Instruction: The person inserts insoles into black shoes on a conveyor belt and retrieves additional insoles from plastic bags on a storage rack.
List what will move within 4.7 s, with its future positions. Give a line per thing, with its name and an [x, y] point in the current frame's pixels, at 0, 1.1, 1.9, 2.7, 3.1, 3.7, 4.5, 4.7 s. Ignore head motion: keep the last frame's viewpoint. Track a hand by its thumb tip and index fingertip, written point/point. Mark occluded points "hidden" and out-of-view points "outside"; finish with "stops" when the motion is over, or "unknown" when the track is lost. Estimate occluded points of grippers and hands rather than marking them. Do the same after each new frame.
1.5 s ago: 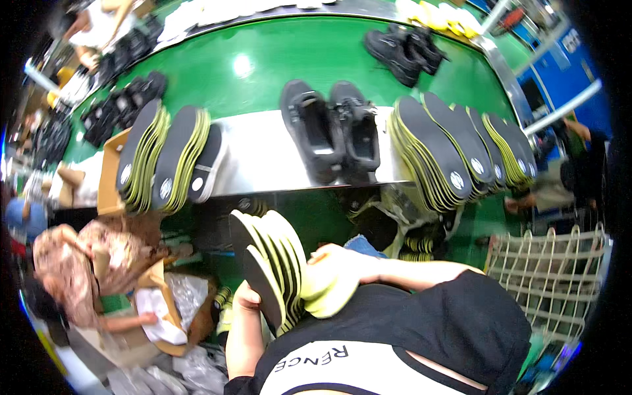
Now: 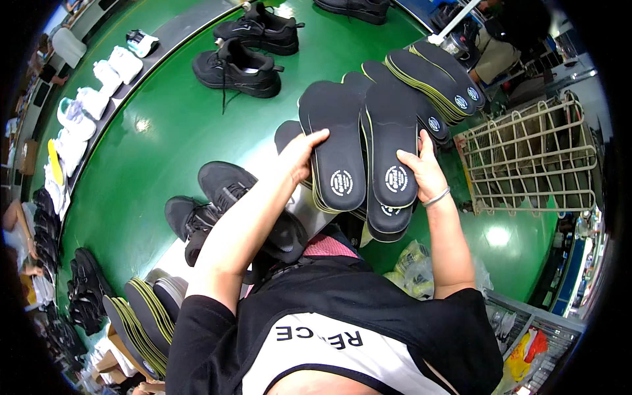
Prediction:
stack of black and yellow insoles: [333, 145] [313, 154] stops
stack of black and yellow insoles: [391, 144] [334, 193] stops
black insole with yellow underside: hidden [363, 129] [231, 203] [246, 222] [259, 231] [244, 214] [247, 215] [256, 226]
left hand: [328, 130]/[331, 133] [154, 238]/[153, 223] [165, 250]/[144, 232] [192, 209]/[197, 207] stops
right hand: [400, 150]/[420, 132] [338, 132]/[355, 94] [240, 255]/[234, 239] [232, 254]/[235, 236] [257, 264]/[264, 255] [244, 240]/[245, 235] [260, 245]/[262, 241] [271, 266]/[263, 250]

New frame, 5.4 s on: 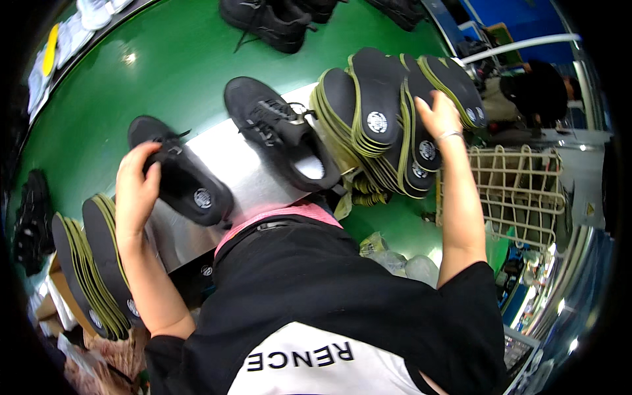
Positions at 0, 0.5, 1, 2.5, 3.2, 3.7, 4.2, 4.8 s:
black left shoe: [180, 170] [169, 164] [169, 164] [169, 164] [169, 164] [167, 164] [112, 146] [85, 142]
black right shoe: [281, 133] [275, 130] [270, 138] [272, 136] [276, 140] [244, 130] [158, 112] [113, 110]
black insole with yellow underside: [425, 123] [444, 113] [356, 184] [291, 146] [296, 160] [255, 152] [151, 120] hidden
left hand: [153, 163]/[154, 147] [306, 141]/[304, 118] [270, 108]/[262, 108] [271, 107]/[266, 106] [271, 108]/[267, 107] [209, 177]/[171, 150] [122, 120]/[108, 113] [223, 258]/[223, 263]
right hand: [417, 100]/[435, 96] [435, 103]/[456, 98] [353, 174]/[348, 179] [298, 170]/[301, 160] [324, 194]/[320, 186] [273, 195]/[270, 188] [347, 235]/[346, 230] [354, 247]/[350, 250]

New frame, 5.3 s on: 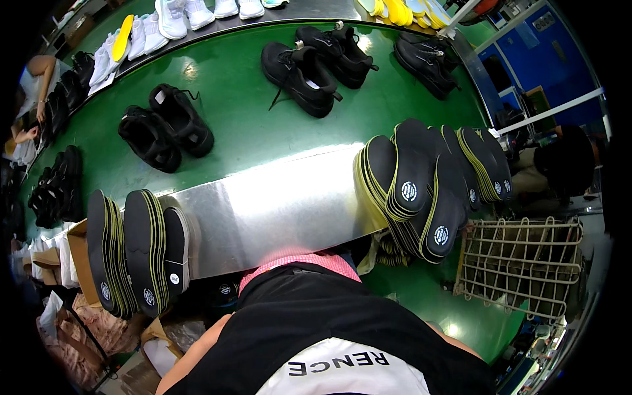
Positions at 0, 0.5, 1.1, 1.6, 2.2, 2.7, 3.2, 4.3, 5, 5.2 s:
black left shoe with tag: [299, 79] [299, 79] [300, 71] [302, 69] [264, 159] [258, 192] [258, 198] [258, 198] [266, 195] [266, 195]
black right shoe with tag: [335, 55] [335, 55] [335, 55] [336, 50] [311, 137] [304, 166] stops
left hand: [233, 314]/[238, 320] [241, 315]/[244, 325] [248, 235]/[241, 229] [257, 241]/[242, 221] [288, 169]/[255, 138] [265, 185]/[251, 167] unknown
right hand: [380, 313]/[371, 315] [384, 324]/[374, 316] [330, 106]/[327, 86] [342, 94]/[343, 82] [306, 202]/[315, 188] [351, 206]/[341, 174] [439, 246]/[446, 171] [295, 191]/[286, 150] [269, 156]/[282, 174] [269, 156]/[283, 174]

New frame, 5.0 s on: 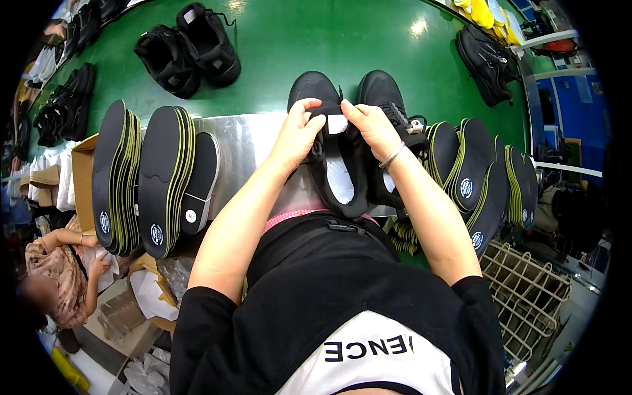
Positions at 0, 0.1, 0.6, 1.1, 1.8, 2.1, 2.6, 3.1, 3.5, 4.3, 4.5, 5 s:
black insole with yellow underside: hidden hidden hidden [477, 161] [360, 116] [404, 187] [362, 184] [348, 154] [360, 179] [346, 159] [346, 174] [343, 159]
left hand: [325, 117]/[321, 103] [325, 118]/[321, 103] [318, 175]/[298, 134] [306, 66]/[298, 66] [386, 148]/[379, 125] [347, 163]/[343, 115] [342, 125]/[335, 115] stops
right hand: [343, 103]/[349, 126] [343, 103]/[350, 127] [450, 144]/[463, 133] [465, 162]/[485, 160] [369, 182]/[382, 161] [429, 226]/[437, 219] [393, 202]/[399, 197] [348, 169]/[353, 167] [369, 207]/[384, 193] [341, 171]/[348, 171] [345, 200]/[362, 180] [342, 180]/[345, 178]

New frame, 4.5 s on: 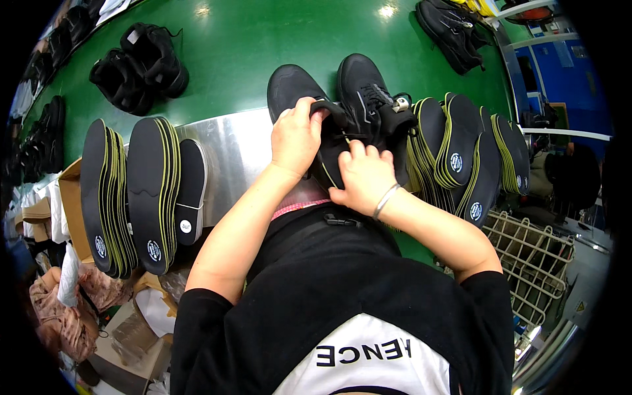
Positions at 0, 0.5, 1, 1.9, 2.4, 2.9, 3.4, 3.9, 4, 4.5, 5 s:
black left shoe with tag: [311, 123] [312, 124] [314, 125] [313, 126] [310, 129] [302, 130] [303, 130] [304, 131] [305, 132] [303, 133] [295, 130]
black insole with yellow underside: [336, 163] [331, 148] [334, 141] [332, 159] [332, 165] hidden hidden hidden hidden hidden hidden
left hand: [322, 112]/[314, 104] [323, 114]/[315, 107] [324, 114]/[316, 107] [323, 116]/[316, 104] [316, 122]/[308, 114] [313, 132]/[306, 120] [316, 133]/[310, 119] [316, 132]/[310, 118] [315, 133]/[310, 118] [314, 131]/[306, 117] [313, 149]/[310, 124]
right hand: [339, 189]/[353, 166] [333, 169]/[335, 167] [337, 173]/[337, 171] [357, 201]/[353, 191] [345, 166]/[346, 167] [334, 160]/[337, 160] [331, 165]/[334, 160] [332, 162]/[336, 158] [334, 166]/[337, 161] [305, 160]/[302, 153] [295, 149]/[289, 132]

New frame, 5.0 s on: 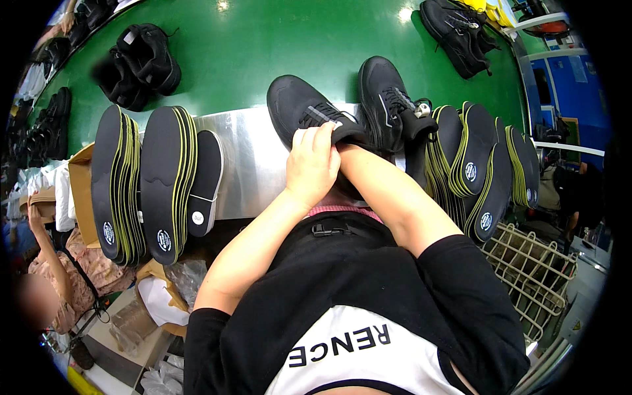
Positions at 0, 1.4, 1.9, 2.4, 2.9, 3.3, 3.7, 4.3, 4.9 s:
black left shoe with tag: [314, 128] [266, 115] stops
black right shoe with tag: [395, 114] [395, 114] [395, 114] [395, 123] [381, 129] [379, 131] [380, 129] [380, 130] [381, 135]
black insole with yellow underside: hidden [493, 197] [496, 191] [449, 211] [397, 154] [408, 172] [391, 155] [389, 150] [393, 165]
left hand: [332, 148]/[331, 123] [326, 115]/[336, 95] [380, 114]/[377, 100] [410, 116]/[410, 97] [400, 114]/[390, 114] stops
right hand: [312, 147]/[307, 130] [497, 180]/[510, 181] [496, 186]/[509, 194] [459, 208]/[447, 211] [392, 171]/[399, 169] [411, 207]/[425, 201] [396, 172]/[397, 172] [394, 180]/[393, 172] [401, 205]/[397, 196]

